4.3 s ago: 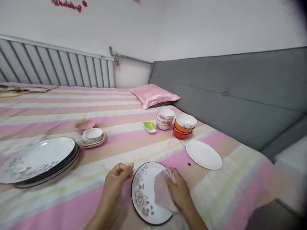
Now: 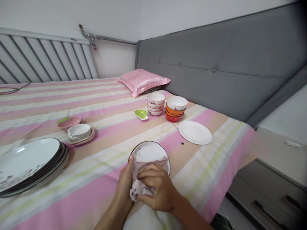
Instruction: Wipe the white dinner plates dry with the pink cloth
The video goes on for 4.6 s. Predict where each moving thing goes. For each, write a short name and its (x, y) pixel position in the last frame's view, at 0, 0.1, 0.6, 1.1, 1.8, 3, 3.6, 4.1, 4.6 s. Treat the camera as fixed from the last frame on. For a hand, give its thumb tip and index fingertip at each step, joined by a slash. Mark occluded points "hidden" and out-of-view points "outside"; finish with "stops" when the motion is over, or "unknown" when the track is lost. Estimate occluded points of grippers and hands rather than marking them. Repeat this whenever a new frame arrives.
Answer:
white floral plate with dark rim: hidden (149, 163) (148, 167) (149, 168) (156, 169) (155, 168) (150, 169) (148, 165) (143, 164)
pink cloth: (144, 179) (144, 179) (160, 176) (178, 151) (154, 159) (169, 156) (167, 163) (168, 158) (162, 160)
right hand: (138, 198)/(140, 191) (142, 197)/(144, 193) (158, 189)/(163, 186) (177, 148)/(178, 145) (143, 179)/(143, 152) (166, 149)/(166, 146) (168, 162)/(168, 154) (167, 161)/(166, 151) (161, 163)/(158, 155)

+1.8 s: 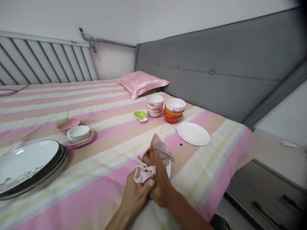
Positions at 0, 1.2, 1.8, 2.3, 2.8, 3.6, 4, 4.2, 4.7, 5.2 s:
white floral plate with dark rim: (154, 170) (154, 169) (149, 170) (147, 166) (142, 165) (135, 171) (131, 174) (131, 174) (128, 174) (131, 171)
pink cloth: (153, 160) (168, 157) (166, 163) (166, 159) (161, 161) (157, 167) (151, 179) (148, 185) (144, 182) (145, 181)
left hand: (156, 176)/(153, 176) (158, 175)/(153, 165) (140, 165)/(140, 159) (134, 161)/(135, 157) (123, 164)/(122, 164) (114, 175)/(107, 185) (109, 178)/(104, 187) (109, 178)/(104, 188) (107, 179)/(101, 191) (110, 174)/(105, 183)
right hand: (142, 179)/(142, 154) (165, 151)/(165, 148) (166, 163)/(166, 155) (166, 162)/(164, 152) (159, 164)/(157, 156) (158, 171)/(151, 161) unknown

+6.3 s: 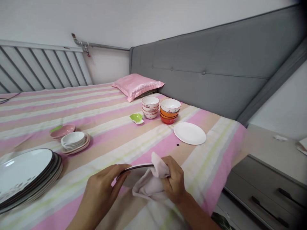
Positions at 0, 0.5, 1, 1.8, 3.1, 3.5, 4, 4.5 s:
white floral plate with dark rim: (140, 174) (138, 175) (138, 177) (138, 175) (133, 171) (135, 169) (137, 173) (136, 171)
pink cloth: (153, 180) (153, 180) (151, 184) (148, 183) (148, 184) (148, 182) (145, 182) (146, 181)
left hand: (128, 174)/(131, 168) (125, 174)/(127, 170) (127, 175)/(130, 171) (126, 174)/(128, 170) (114, 169)/(110, 174) (115, 168)/(113, 170) (123, 171)/(124, 165) (119, 173)/(118, 166)
right hand: (163, 169)/(158, 168) (163, 167)/(169, 153) (169, 169)/(158, 164) (160, 169)/(154, 161) (157, 167)/(154, 165) (160, 167)/(157, 161) (160, 174)/(153, 165) (160, 171)/(155, 162)

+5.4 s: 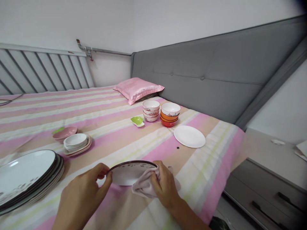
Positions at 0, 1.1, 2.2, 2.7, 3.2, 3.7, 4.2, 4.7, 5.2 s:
white floral plate with dark rim: (133, 173) (130, 175) (138, 173) (131, 175) (129, 174) (144, 170) (139, 172) (132, 172) (129, 173)
pink cloth: (146, 183) (144, 185) (148, 182) (146, 184) (145, 184) (158, 178) (150, 181) (147, 182) (146, 182)
left hand: (112, 173)/(109, 175) (112, 172)/(113, 167) (125, 172)/(127, 168) (113, 172)/(114, 173) (108, 173)/(110, 173) (124, 174)/(125, 174) (128, 174)/(131, 167) (115, 170)/(116, 168) (108, 172)/(109, 172)
right hand: (155, 173)/(151, 167) (151, 181)/(147, 173) (158, 174)/(153, 166) (154, 172)/(150, 166) (150, 174)/(148, 167) (165, 168)/(160, 162) (158, 173)/(152, 166) (152, 171)/(150, 164) (151, 172)/(148, 167)

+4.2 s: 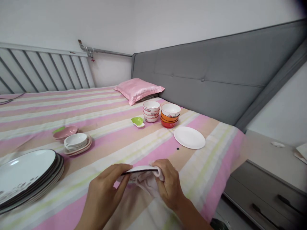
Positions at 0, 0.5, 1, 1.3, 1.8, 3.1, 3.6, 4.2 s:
white floral plate with dark rim: (140, 172) (132, 172) (129, 173) (142, 170) (137, 171) (143, 170) (139, 169) (134, 168)
pink cloth: (150, 181) (147, 182) (146, 182) (157, 178) (149, 179) (156, 178) (152, 177) (148, 181)
left hand: (128, 174)/(131, 167) (115, 170)/(116, 168) (108, 172)/(110, 172) (124, 173)/(123, 176) (125, 168)/(126, 163) (126, 175)/(126, 174) (125, 168)/(126, 166) (113, 169)/(111, 175)
right hand: (158, 173)/(152, 166) (152, 171)/(150, 164) (151, 172)/(148, 167) (164, 168)/(158, 162) (158, 169)/(152, 162) (165, 166)/(159, 159) (161, 166)/(155, 160) (154, 168)/(152, 165)

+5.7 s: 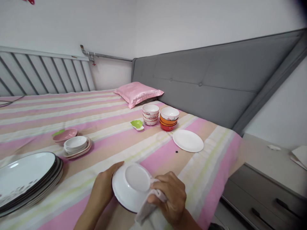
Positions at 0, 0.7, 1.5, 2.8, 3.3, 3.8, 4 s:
white floral plate with dark rim: (134, 186) (136, 181) (143, 187) (156, 189) (159, 186) (153, 190) (143, 194)
pink cloth: (150, 203) (145, 195) (151, 191) (164, 200) (160, 203) (156, 207) (155, 208)
left hand: (117, 176)/(123, 162) (133, 165)/(134, 161) (156, 196)/(152, 174) (158, 206)/(165, 181) (160, 206)/(165, 178) (158, 198)/(160, 181) (147, 194)/(147, 177)
right hand: (149, 200)/(151, 189) (152, 174)/(150, 168) (150, 161)/(149, 160) (163, 159)/(159, 170) unknown

